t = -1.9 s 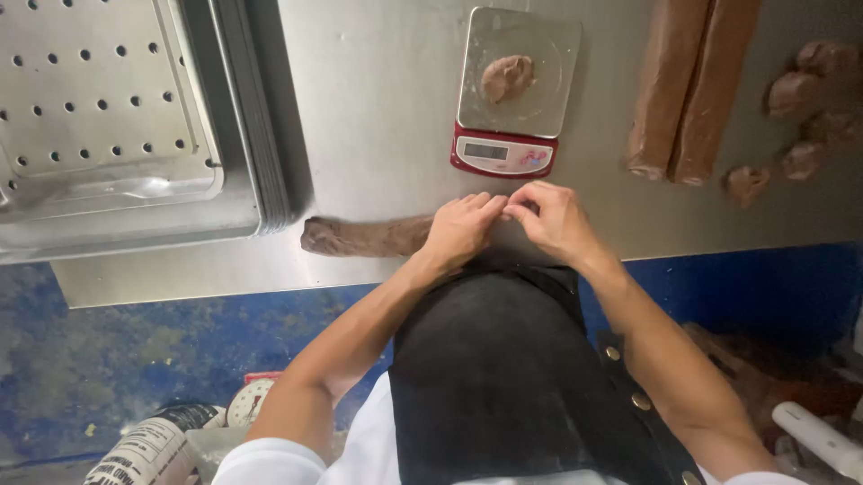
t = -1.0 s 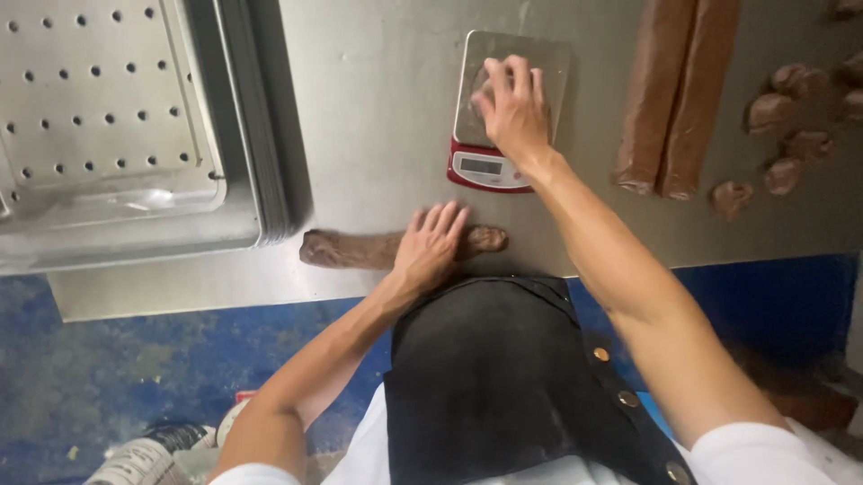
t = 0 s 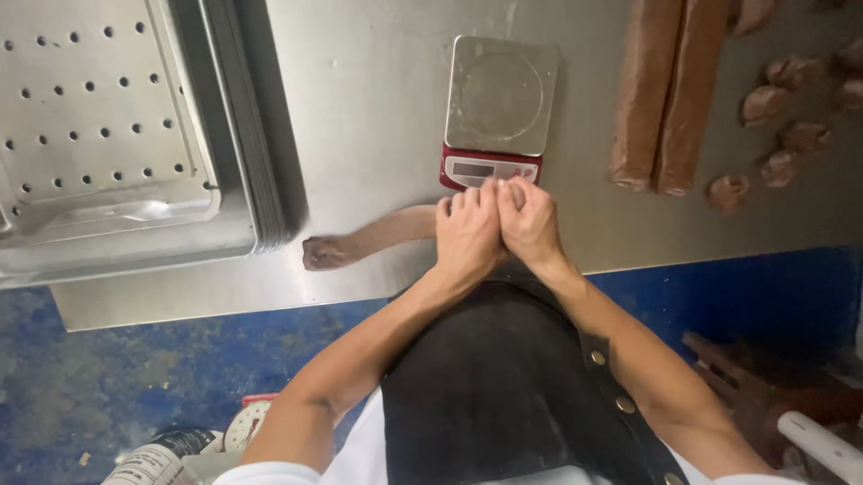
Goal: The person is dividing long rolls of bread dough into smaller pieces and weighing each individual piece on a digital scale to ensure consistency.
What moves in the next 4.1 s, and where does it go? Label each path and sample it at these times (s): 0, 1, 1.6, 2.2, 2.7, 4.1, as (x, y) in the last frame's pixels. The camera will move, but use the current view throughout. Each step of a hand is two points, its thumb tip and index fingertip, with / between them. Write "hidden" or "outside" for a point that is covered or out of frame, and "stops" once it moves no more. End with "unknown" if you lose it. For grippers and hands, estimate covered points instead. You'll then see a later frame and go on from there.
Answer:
brown dough roll: (411, 224) (388, 236) (394, 235) (391, 233) (398, 243) (417, 250)
brown dough piece: hidden (489, 93) (489, 93) (509, 145) (727, 134) (727, 134)
left hand: (504, 226)/(492, 177) (458, 227)/(457, 211) (486, 246)/(491, 194) (494, 168)/(491, 158) (437, 227)/(433, 201) (485, 232)/(481, 227)
right hand: (500, 187)/(505, 198) (469, 224)/(468, 212) (515, 116)/(535, 67) (510, 140)/(522, 92) (617, 148)/(636, 132) (460, 386)/(462, 383)

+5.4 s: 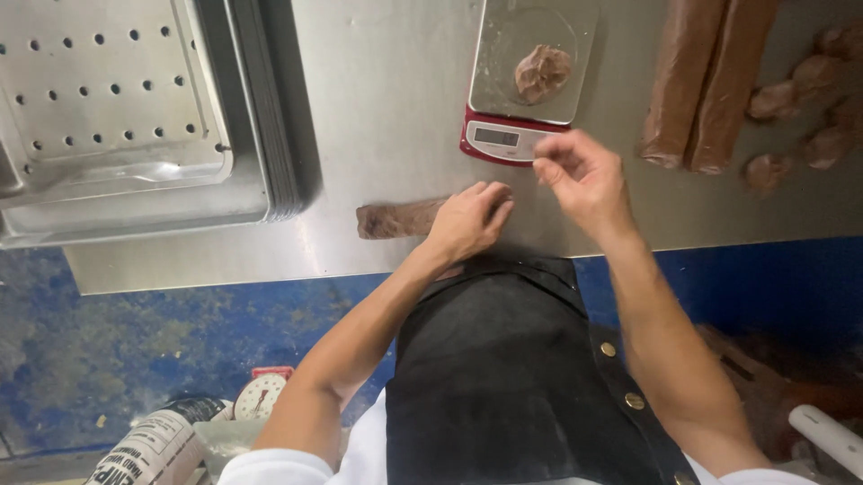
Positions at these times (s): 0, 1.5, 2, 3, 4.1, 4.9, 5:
brown dough roll: (431, 217) (440, 211) (484, 215) (467, 204) (484, 205) (505, 206) (488, 214)
left hand: (511, 206)/(509, 195) (477, 220)/(466, 207) (527, 204)/(518, 183) (506, 210)/(499, 160) (487, 220)/(491, 204) (513, 203)/(508, 182) (516, 201)/(511, 202)
right hand: (537, 163)/(541, 154) (706, 40)/(704, 35) (530, 167)/(528, 181) (512, 193)/(516, 183) (716, 16)/outside (523, 167)/(526, 179) (522, 199)/(525, 212)

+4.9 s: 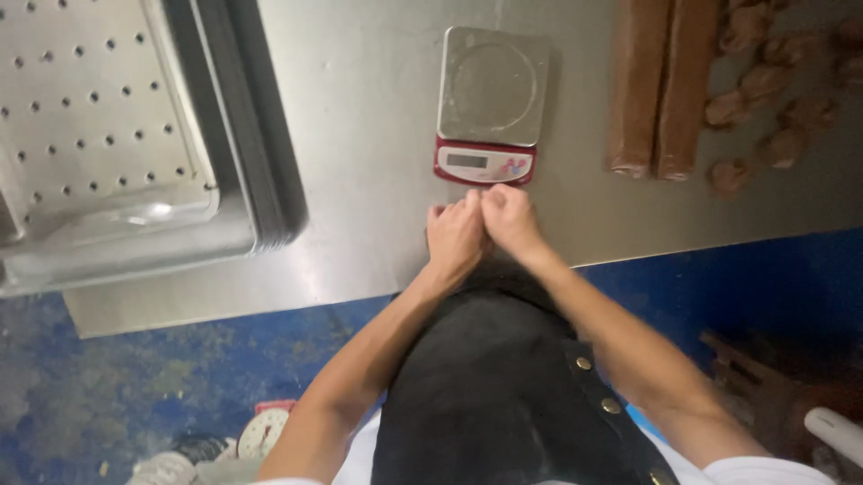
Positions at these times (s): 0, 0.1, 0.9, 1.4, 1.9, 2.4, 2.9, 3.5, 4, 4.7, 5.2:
brown dough roll: (472, 226) (457, 235) (441, 245) (440, 234) (439, 230) (438, 225) (438, 225) (446, 226) (449, 220) (480, 217) (463, 207)
brown dough piece: hidden hidden (484, 92) (484, 92) (479, 91) (506, 76) (467, 94) (481, 92) hidden hidden hidden
left hand: (484, 223)/(478, 204) (488, 221)/(483, 223) (469, 254)/(450, 209) (483, 225)/(471, 210) (480, 170)/(463, 116) (514, 104)/(508, 54) (476, 124)/(478, 157) (456, 241)/(438, 221) (443, 243)/(443, 223) (497, 235)/(483, 177) (476, 215)/(465, 204)
right hand: (490, 189)/(495, 199) (492, 219)/(495, 231) (468, 229)/(461, 209) (477, 211)/(480, 204) (502, 96)/(509, 79) (537, 93)/(529, 66) (482, 139)/(482, 124) (469, 112)/(478, 73) unknown

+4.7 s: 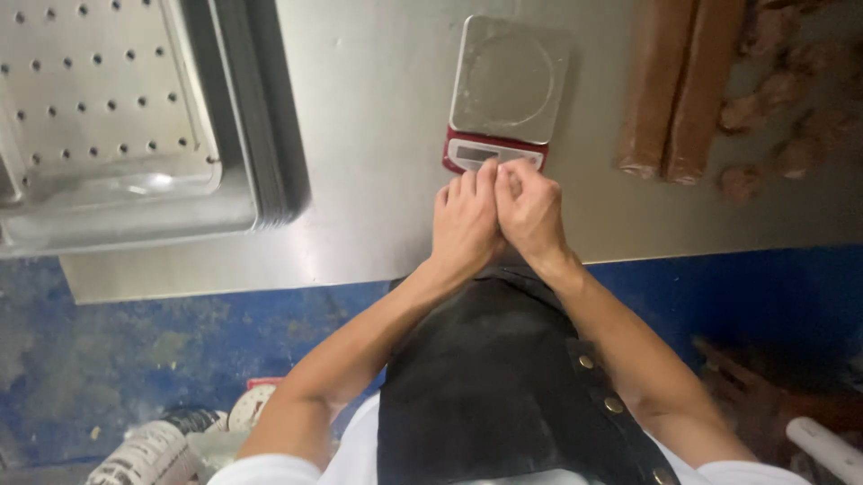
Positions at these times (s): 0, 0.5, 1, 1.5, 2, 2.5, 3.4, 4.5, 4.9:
brown dough roll: (488, 205) (471, 194) (477, 191) (466, 214) (460, 206) (496, 99) (494, 91) stops
left hand: (504, 225)/(494, 165) (483, 203)/(473, 191) (495, 204)/(488, 162) (481, 221)/(480, 189) (452, 232)/(447, 198) (490, 134)/(474, 99) (435, 128)/(433, 95) (420, 86)/(424, 73) (419, 126)/(427, 134)
right hand: (503, 170)/(506, 171) (497, 134)/(510, 104) (494, 190)/(499, 181) (553, 92)/(562, 54) (652, 65)/(744, 28) (676, 166)/(740, 144) (541, 102)/(546, 80) (565, 91)/(558, 82) (508, 87)/(514, 63)

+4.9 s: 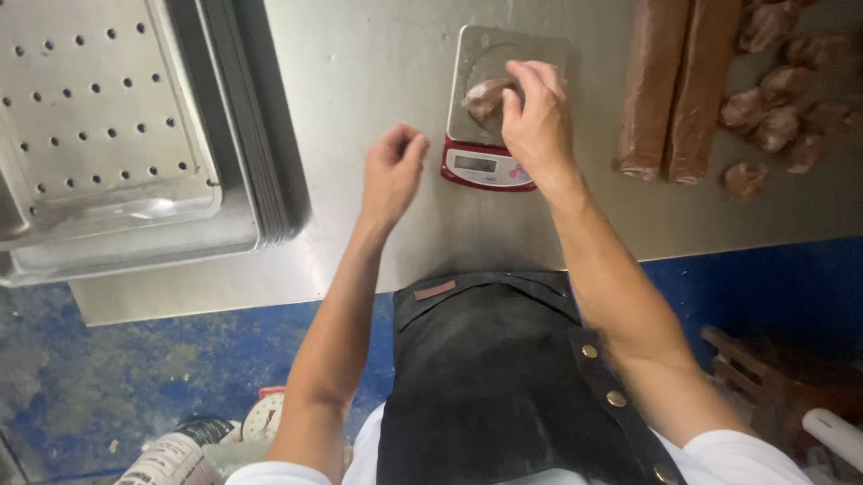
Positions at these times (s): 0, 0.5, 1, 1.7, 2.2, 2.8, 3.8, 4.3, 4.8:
brown dough piece: (507, 91) (507, 91) (507, 91) (507, 91) (507, 91) (507, 91) (507, 91) outside outside
red digital scale: (506, 109) (514, 117) (519, 112) (519, 112) (516, 126) (541, 96) stops
left hand: (417, 136)/(426, 143) (507, 127)/(511, 84) (501, 124)/(504, 146) (454, 150)/(470, 145) (459, 196)/(454, 199) (576, 174)/(580, 158) outside outside outside
right hand: (506, 93)/(511, 68) (518, 111)/(521, 105) (517, 139)/(520, 113) (496, 121)/(511, 59) (583, 80)/(571, 69) (806, 141)/(829, 117) outside outside unknown

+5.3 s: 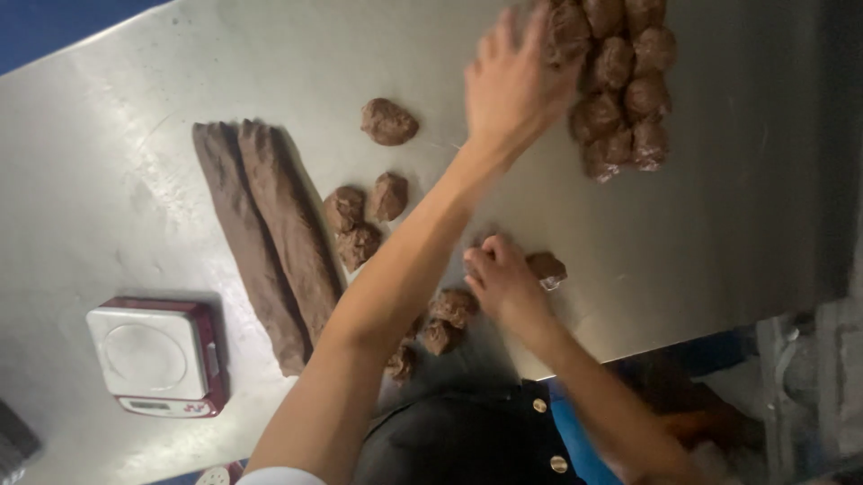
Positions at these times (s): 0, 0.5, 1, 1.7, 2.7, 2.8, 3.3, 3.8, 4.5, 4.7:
brown dough piece: (357, 245) (357, 245) (357, 245) (359, 251) (523, 299) (546, 283) (625, 212) (628, 228) hidden hidden
brown dough piece: (345, 207) (345, 207) (345, 207) (347, 198) (709, 211) (668, 195) (663, 199) (663, 199) hidden hidden
brown dough piece: (390, 195) (390, 195) (390, 195) (390, 195) (390, 195) (390, 195) (390, 195) (380, 273) (517, 319) (568, 336)
brown dough piece: (544, 327) (544, 327) (544, 327) (544, 327) (544, 327) (544, 327) (544, 327) (579, 296) (617, 216) (642, 222)
brown dough piece: (564, 34) (564, 54) (564, 54) (564, 54) (564, 54) (564, 54) (564, 54) hidden hidden hidden
brown dough piece: (388, 121) (399, 135) (573, 132) (563, 124) (563, 124) (563, 124) (563, 124) (563, 124) hidden hidden
brown dough piece: (485, 252) (574, 80) (576, 86) hidden hidden hidden hidden hidden hidden hidden
brown dough piece: (545, 269) (545, 269) (543, 279) (575, 161) (575, 161) (575, 161) (575, 161) (575, 161) hidden hidden
left hand: (556, 71)/(530, 9) (405, 141)/(397, 103) (567, 145)/(567, 112) (351, 224)/(340, 193) (559, 296)/(555, 289) (565, 297)/(564, 273) (640, 233)/(638, 191) (387, 255)/(374, 235) (428, 286)/(440, 307) (501, 282)/(525, 289)
right hand: (471, 280)/(472, 258) (547, 102)/(593, 56) (529, 294)/(559, 257) (430, 218)/(446, 174) (684, 212)/(723, 202) (670, 202)/(725, 181) (572, 315)/(583, 302) (568, 294)/(569, 290) (563, 232)/(611, 210) (573, 265)/(594, 238)

